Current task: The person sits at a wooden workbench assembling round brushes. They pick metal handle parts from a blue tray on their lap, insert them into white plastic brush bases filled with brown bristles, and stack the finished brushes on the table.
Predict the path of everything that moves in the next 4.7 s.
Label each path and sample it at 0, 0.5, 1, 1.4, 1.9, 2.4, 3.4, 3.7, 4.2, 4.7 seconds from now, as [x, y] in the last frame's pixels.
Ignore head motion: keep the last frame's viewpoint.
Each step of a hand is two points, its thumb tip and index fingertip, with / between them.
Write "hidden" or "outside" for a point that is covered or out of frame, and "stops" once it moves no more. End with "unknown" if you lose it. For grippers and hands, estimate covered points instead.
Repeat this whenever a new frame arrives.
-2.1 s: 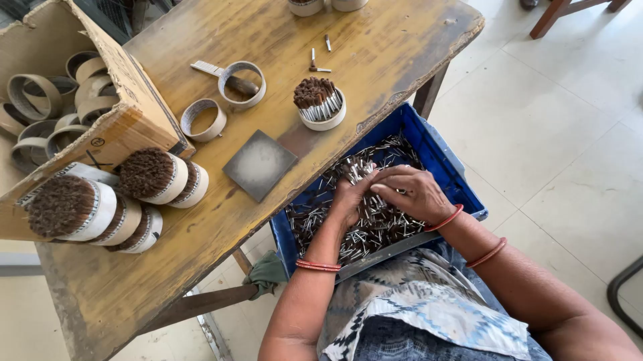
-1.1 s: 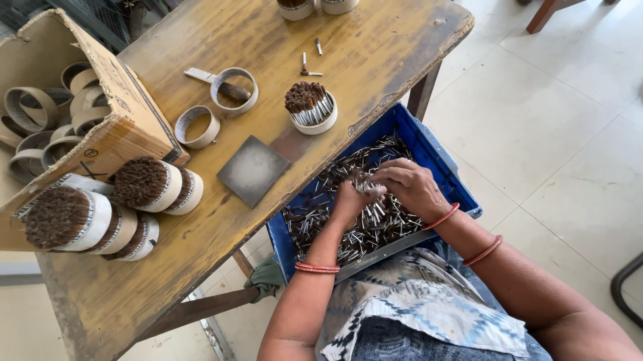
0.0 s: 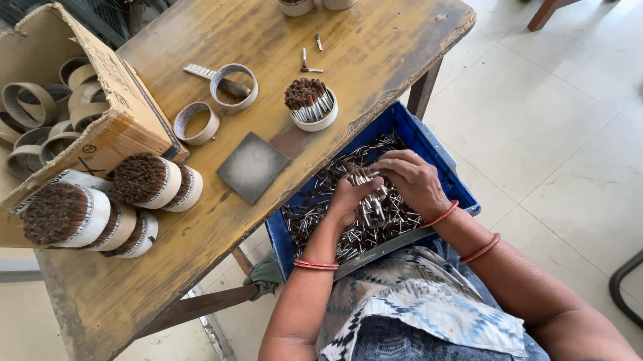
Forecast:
bunch of small brown-bristled brush heads with metal ferrules: [363, 180] [360, 182] [358, 181] [363, 173] [365, 182] [373, 176] [373, 170] [367, 170] stops
left hand: [380, 180]/[375, 174] [381, 189]/[380, 171] [356, 165]/[361, 168] [379, 180]/[376, 170] [388, 191]/[390, 175] [386, 186]/[383, 173] [386, 182]/[380, 170] [383, 182]/[378, 174] [373, 166]/[376, 163] [381, 183]/[378, 171]
right hand: [385, 171]/[377, 163] [361, 210]/[348, 167] [381, 197]/[369, 186] [378, 183]/[374, 157] [370, 208]/[356, 169] [385, 183]/[376, 170] [382, 180]/[379, 155] [382, 188]/[368, 177] [375, 199]/[371, 175] [377, 183]/[372, 171]

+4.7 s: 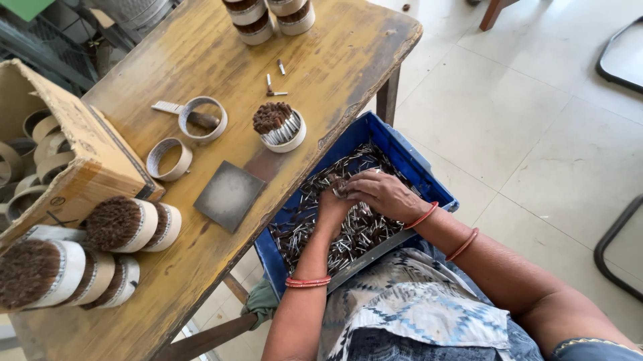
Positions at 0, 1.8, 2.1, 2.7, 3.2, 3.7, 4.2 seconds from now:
bunch of small brown-bristled brush heads with metal ferrules: [339, 187] hidden hidden [334, 202] [328, 200] [335, 203] [335, 192]
left hand: [360, 197]/[356, 186] [367, 216]/[342, 194] [387, 215]/[361, 205] [347, 212]/[358, 217] [344, 204]/[341, 191] [355, 219]/[346, 196] [339, 192]/[341, 187]
right hand: [354, 199]/[348, 188] [354, 205]/[347, 197] [353, 208]/[345, 201] [360, 201]/[347, 185] [350, 195]/[337, 179] [334, 214]/[329, 181] [344, 193]/[337, 182]

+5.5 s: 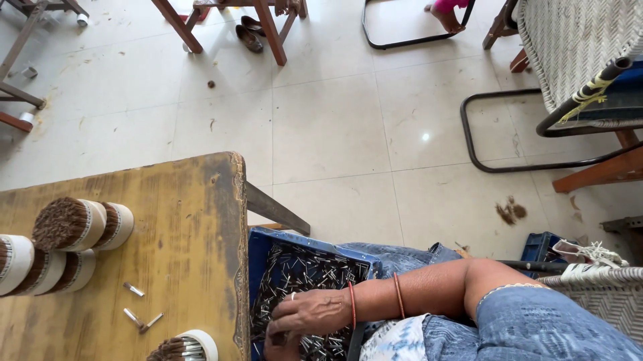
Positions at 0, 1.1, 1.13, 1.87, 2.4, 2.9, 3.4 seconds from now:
bunch of small brown-bristled brush heads with metal ferrules: [278, 337] [282, 323] [281, 324] [289, 340] [287, 330] [284, 328] [281, 330]
left hand: [299, 353]/[287, 340] [292, 317]/[286, 308] [291, 317]/[285, 307] [278, 322]/[283, 310] [275, 322]/[286, 307] [310, 320]/[293, 301] [282, 321]/[285, 311]
right hand: [293, 342]/[277, 334] [296, 303]/[288, 303] [293, 302]/[285, 302] [302, 349]/[266, 335] [298, 335]/[282, 333] [300, 360]/[256, 321] [294, 329]/[276, 327]

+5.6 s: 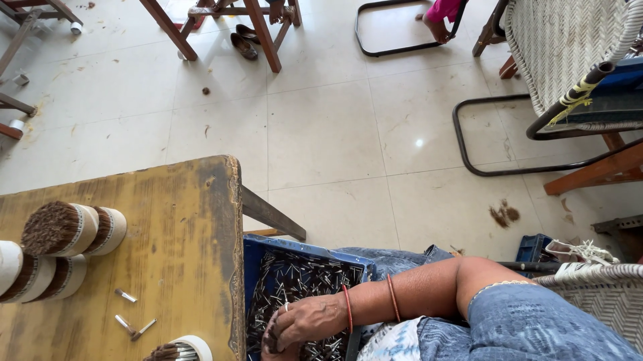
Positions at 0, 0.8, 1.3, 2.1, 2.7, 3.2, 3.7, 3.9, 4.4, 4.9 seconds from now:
bunch of small brown-bristled brush heads with metal ferrules: [271, 339] [271, 343] [274, 349] [269, 343] [273, 337] [275, 336] [282, 341] [290, 334] [307, 331] [304, 325]
right hand: [293, 346]/[281, 349] [292, 346]/[275, 350] [292, 349]/[278, 347] [284, 340]/[263, 329] [294, 337]/[282, 339] [301, 344]/[288, 349] [276, 338]/[261, 329] [255, 294]/[241, 284] [240, 310]/[220, 289] [268, 305]/[253, 299]

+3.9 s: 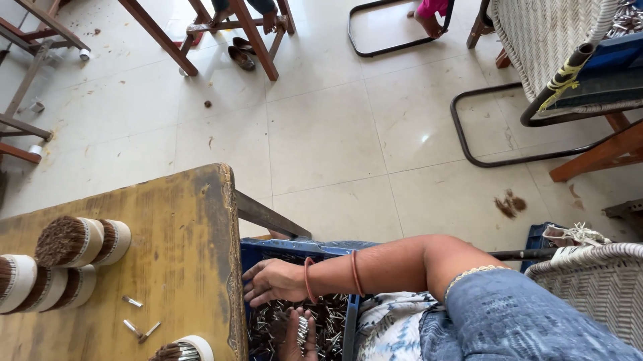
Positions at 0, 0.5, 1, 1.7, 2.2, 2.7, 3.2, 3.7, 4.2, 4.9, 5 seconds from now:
bunch of small brown-bristled brush heads with metal ferrules: [293, 327] [309, 323] [305, 316] [285, 321] [286, 314] [274, 320] [281, 318] [271, 322] [281, 321] [287, 330] [287, 329]
left hand: [293, 315]/[292, 311] [318, 312]/[311, 306] [314, 306]/[310, 298] [313, 307]/[308, 290] [295, 307]/[266, 294] [282, 313]/[279, 304] [297, 311]/[292, 304] [287, 312]/[280, 302] [284, 312]/[281, 308] [305, 316]/[292, 301] [303, 314]/[291, 301]
right hand: [256, 288]/[242, 279] [242, 305]/[222, 285] [268, 297]/[254, 292] [298, 341]/[257, 323] [283, 295]/[278, 298] [273, 320]/[248, 310] [286, 332]/[273, 328] [277, 338]/[246, 310] [275, 295]/[274, 291] [295, 344]/[257, 325] [293, 342]/[258, 324]

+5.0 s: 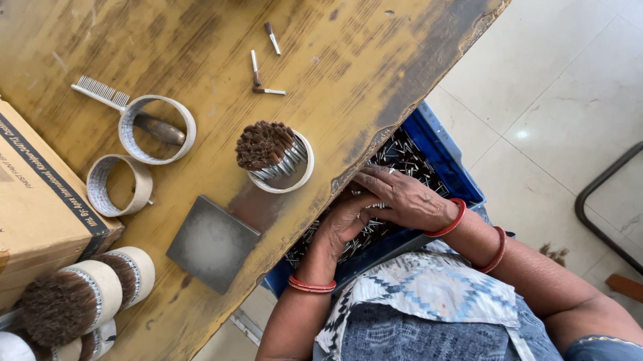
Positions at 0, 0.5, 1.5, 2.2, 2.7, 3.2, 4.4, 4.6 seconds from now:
bunch of small brown-bristled brush heads with metal ferrules: [362, 199] [359, 194] [357, 187] [358, 183] [373, 199] [363, 199] [365, 188] [362, 189]
left hand: [377, 198]/[375, 178] [358, 179]/[367, 171] [344, 174]/[358, 167] [336, 168]/[355, 159] [377, 194]/[374, 176] [387, 202]/[386, 179] [372, 180]/[372, 170] [368, 178]/[367, 168]
right hand: [367, 217]/[353, 175] [373, 211]/[362, 204] [371, 205]/[363, 201] [373, 204]/[366, 192] [367, 215]/[361, 172] [368, 223]/[352, 180] [398, 169]/[395, 162] [384, 200]/[374, 192]

